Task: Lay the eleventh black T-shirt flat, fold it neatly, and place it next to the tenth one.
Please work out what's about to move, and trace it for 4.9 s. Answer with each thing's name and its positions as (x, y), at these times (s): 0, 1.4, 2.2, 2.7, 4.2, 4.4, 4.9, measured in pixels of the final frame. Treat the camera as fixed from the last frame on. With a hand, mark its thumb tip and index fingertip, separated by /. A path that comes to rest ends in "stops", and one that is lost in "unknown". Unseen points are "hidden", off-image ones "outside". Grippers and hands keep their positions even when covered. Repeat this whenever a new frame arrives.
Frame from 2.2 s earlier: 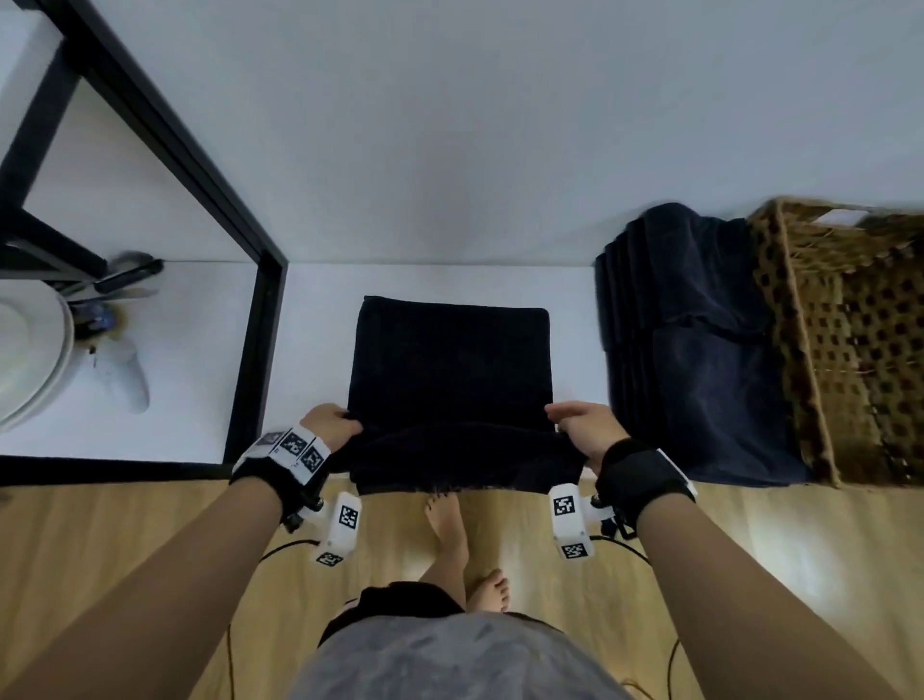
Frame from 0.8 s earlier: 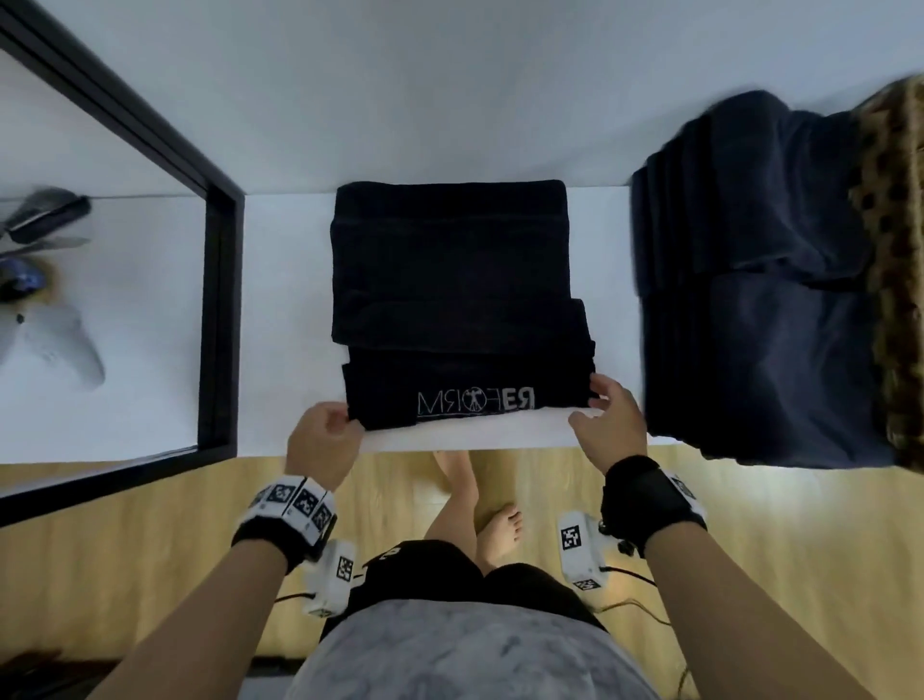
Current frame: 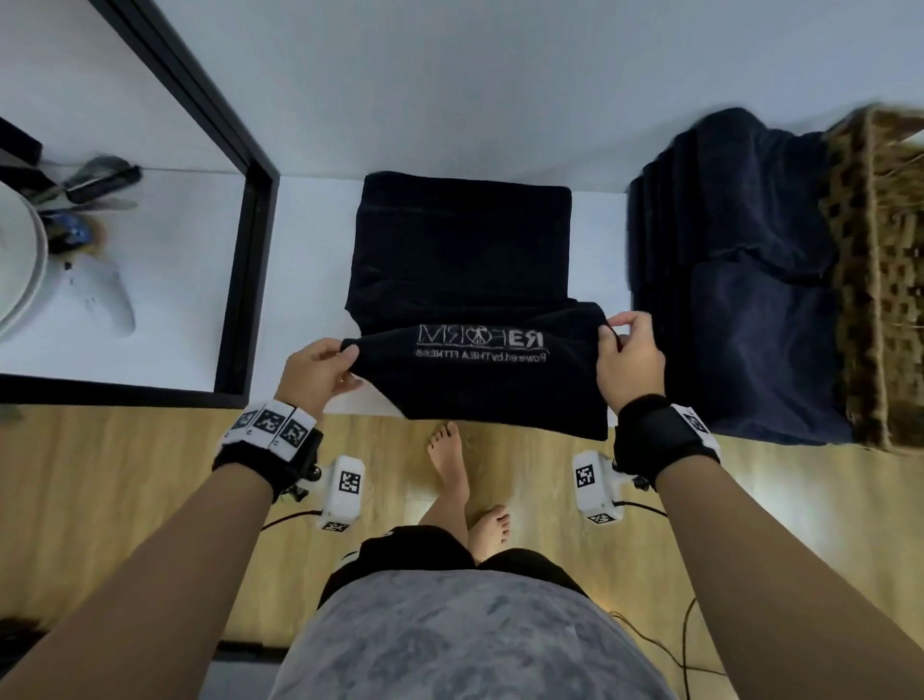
black T-shirt with white logo: (469, 306) (461, 297) (467, 307) (469, 349) (454, 248) (453, 251) (462, 259)
left hand: (353, 352)/(355, 357) (418, 255)/(418, 233) (386, 427)/(379, 426) (355, 445)/(347, 441) (336, 188)/(338, 189) (345, 174)/(347, 173) (377, 186)/(370, 178)
right hand: (608, 327)/(611, 325) (547, 285)/(555, 261) (554, 439)/(561, 431) (590, 443)/(595, 425) (585, 191)/(580, 223) (573, 194)/(570, 198) (551, 192)/(556, 192)

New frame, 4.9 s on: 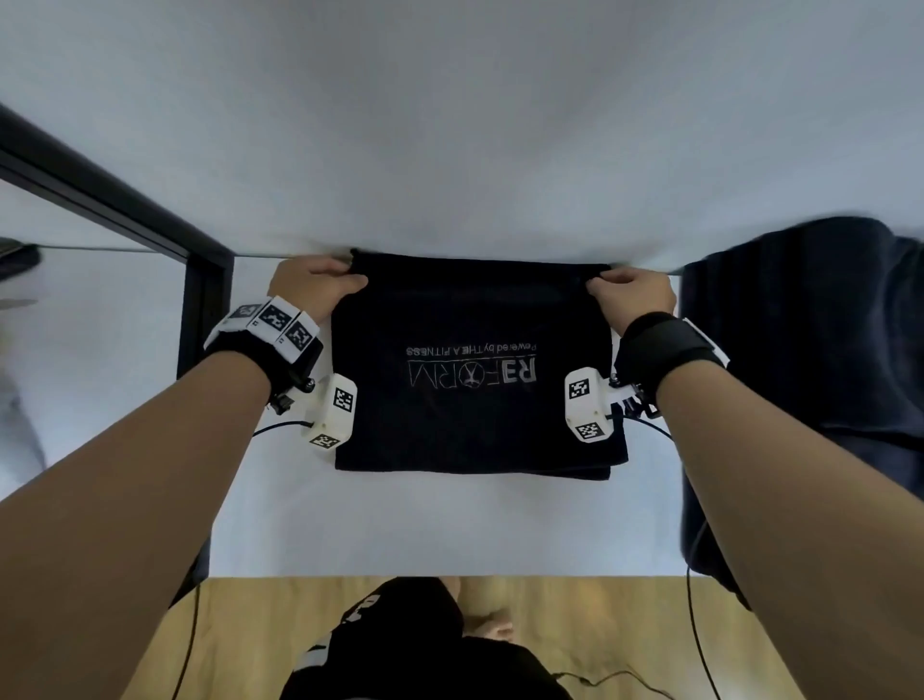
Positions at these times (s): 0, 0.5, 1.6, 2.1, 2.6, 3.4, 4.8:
black T-shirt with white logo: (476, 367) (480, 377) hidden hidden (611, 696) (489, 569) (458, 453)
left hand: (366, 275)/(355, 264) (349, 292)/(336, 298) unknown
right hand: (590, 281)/(594, 275) (622, 311)/(623, 310) unknown

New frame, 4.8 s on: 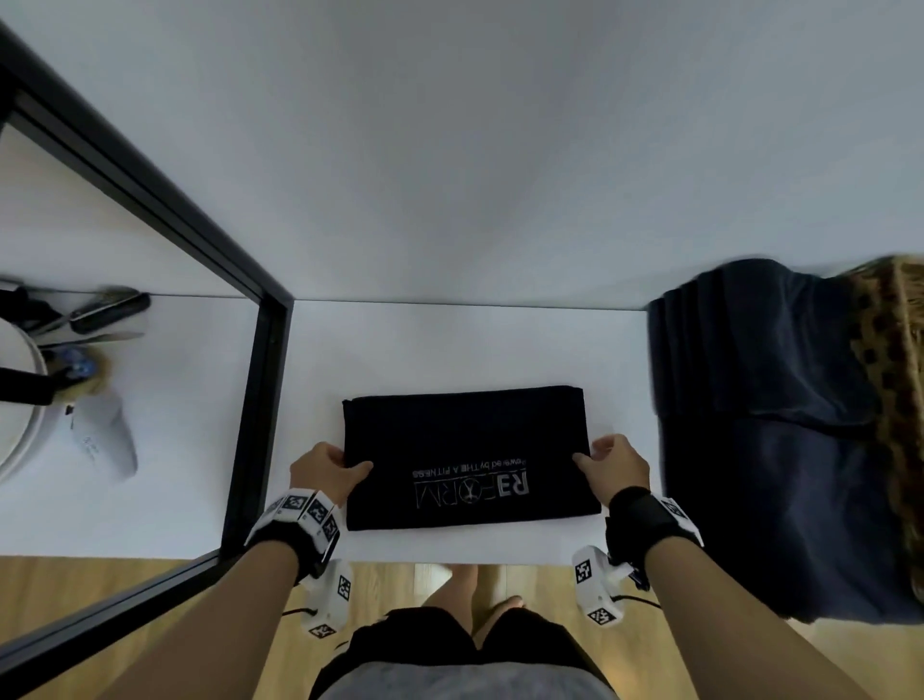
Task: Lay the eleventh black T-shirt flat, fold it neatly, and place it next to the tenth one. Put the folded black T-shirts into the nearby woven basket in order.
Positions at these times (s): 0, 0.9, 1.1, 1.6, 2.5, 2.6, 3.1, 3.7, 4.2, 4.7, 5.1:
black T-shirt with white logo: (468, 456) (462, 459) (466, 461) (465, 468) (901, 523) (913, 535) (865, 540) (827, 527) (842, 538) (774, 526) outside
left hand: (372, 462)/(345, 462) (470, 454)/(449, 426) (524, 475)/(495, 437) (418, 463)/(396, 459) (834, 501)/(822, 473) (845, 515)/(829, 490) (824, 525)/(850, 459) (819, 511)/(742, 431) (828, 517)/(786, 508) (780, 520)/(727, 492) outside/(859, 447)
right hand: (575, 455)/(594, 449) (504, 474)/(515, 465) (519, 475)/(516, 467) (502, 473)/(510, 465) outside outside (894, 545)/(885, 474) (865, 534)/(851, 484) (921, 527)/(913, 529) (822, 504)/(791, 506) outside

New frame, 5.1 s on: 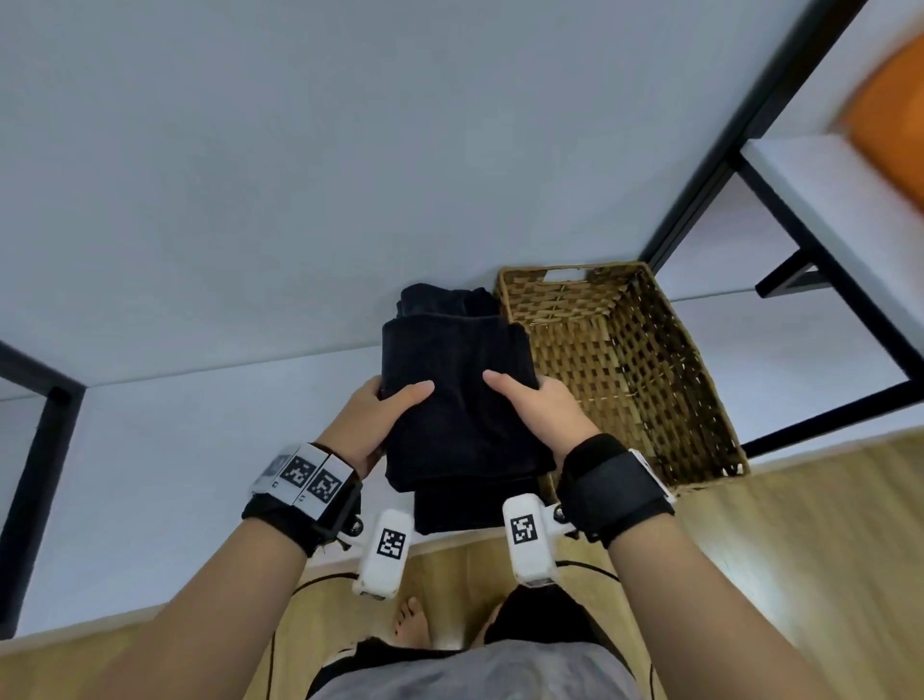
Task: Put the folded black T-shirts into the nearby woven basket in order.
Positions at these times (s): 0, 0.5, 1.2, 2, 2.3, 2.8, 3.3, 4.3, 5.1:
black T-shirt with white logo: (459, 397) (594, 344) (573, 352) (579, 345) (579, 345) (579, 345) (579, 345) (579, 345) hidden
stack of folded black T-shirts: (469, 505) (469, 505) (469, 505) (469, 505) (469, 505) (460, 458) (432, 472) (488, 386) (582, 325)
left hand: (431, 382)/(420, 377) (579, 328)/(558, 335) (549, 364)/(542, 381) (582, 310)/(586, 309) (433, 370)/(440, 377) (453, 453)/(430, 465) (410, 469)/(419, 474) (434, 360)/(454, 360) (557, 309)/(542, 310)
right hand: (483, 373)/(492, 383) (624, 340)/(623, 341) (611, 367)/(620, 371) (599, 317)/(603, 314) (515, 335)/(513, 336) (477, 454)/(480, 447) (467, 456)/(481, 439) (505, 366)/(520, 363) (616, 309)/(624, 288)

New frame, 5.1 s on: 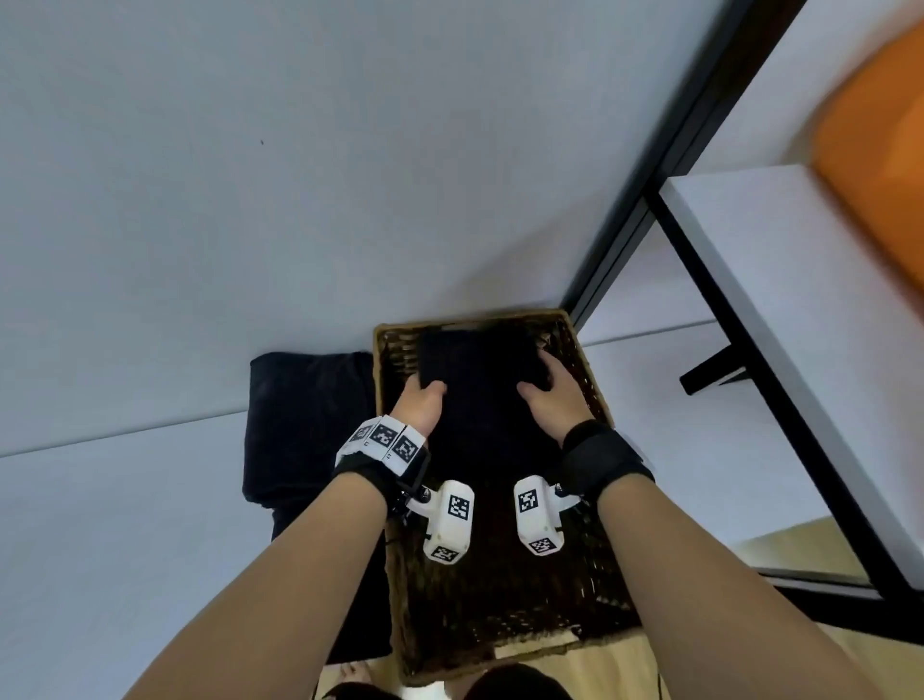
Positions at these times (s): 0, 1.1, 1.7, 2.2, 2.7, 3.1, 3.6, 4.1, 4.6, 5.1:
stack of folded black T-shirts: (484, 397) (477, 415) (477, 415) (477, 415) (477, 415) (477, 415) hidden hidden hidden hidden
stack of folded black T-shirts: (354, 599) (354, 599) (330, 567) (320, 580) (245, 630) (207, 619) (374, 478) (500, 395) (495, 398) (498, 388)
left hand: (445, 383)/(435, 377) (349, 419)/(365, 417) (288, 578)/(257, 573) (277, 598)/(258, 620) (185, 649)/(194, 649) (117, 654)/(150, 616) (297, 486)/(317, 464) (459, 386)/(439, 344) (463, 394)/(431, 357) (451, 385)/(467, 340)
right hand: (519, 382)/(537, 348) (425, 399)/(421, 406) (299, 578)/(295, 578) (330, 601)/(346, 590) (224, 621)/(256, 619) (179, 617)/(222, 591) (381, 470)/(402, 463) (534, 377)/(551, 348) (534, 398)/(552, 371) (525, 389)/(531, 341)

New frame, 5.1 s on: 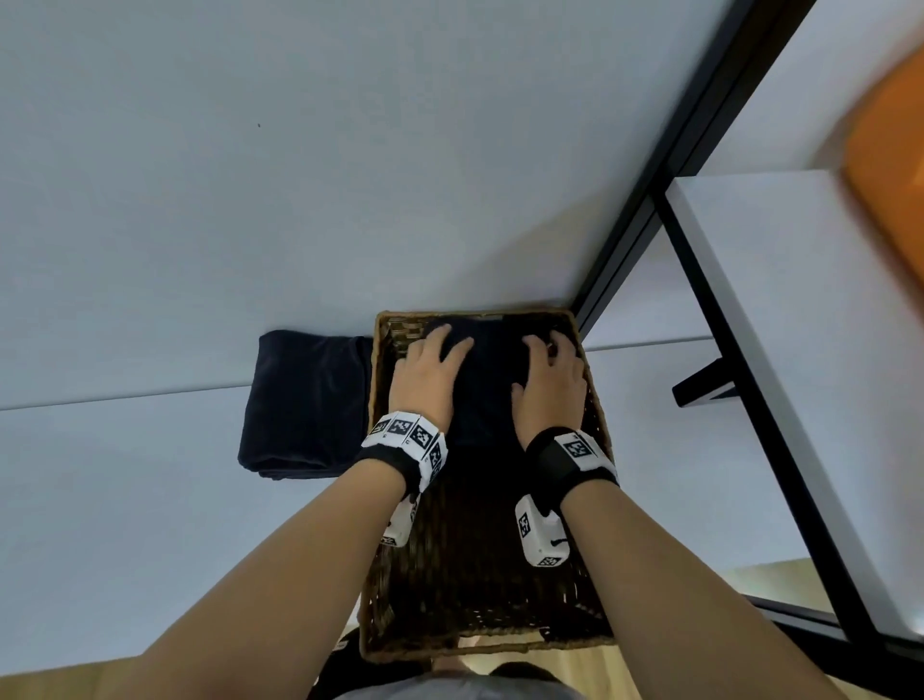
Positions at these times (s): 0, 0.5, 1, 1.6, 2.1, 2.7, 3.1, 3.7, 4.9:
stack of folded black T-shirts: (308, 401) (308, 401) (308, 401) (309, 400) (280, 408) (241, 404) (409, 458) (484, 548) (476, 546)
left hand: (446, 375)/(466, 332) (477, 381)/(470, 345) (294, 348)/(302, 359) (291, 398)/(263, 382) (235, 383)/(249, 384) (189, 389)/(211, 395) (357, 439)/(374, 445) (451, 519)/(442, 542) (450, 493)/(450, 485)
right hand: (521, 386)/(531, 338) (499, 385)/(500, 346) (398, 336)/(399, 324) (308, 423)/(317, 416) (294, 397)/(350, 403) (248, 385)/(300, 385) (438, 432)/(483, 398) (518, 524)/(527, 539) (502, 512)/(505, 512)

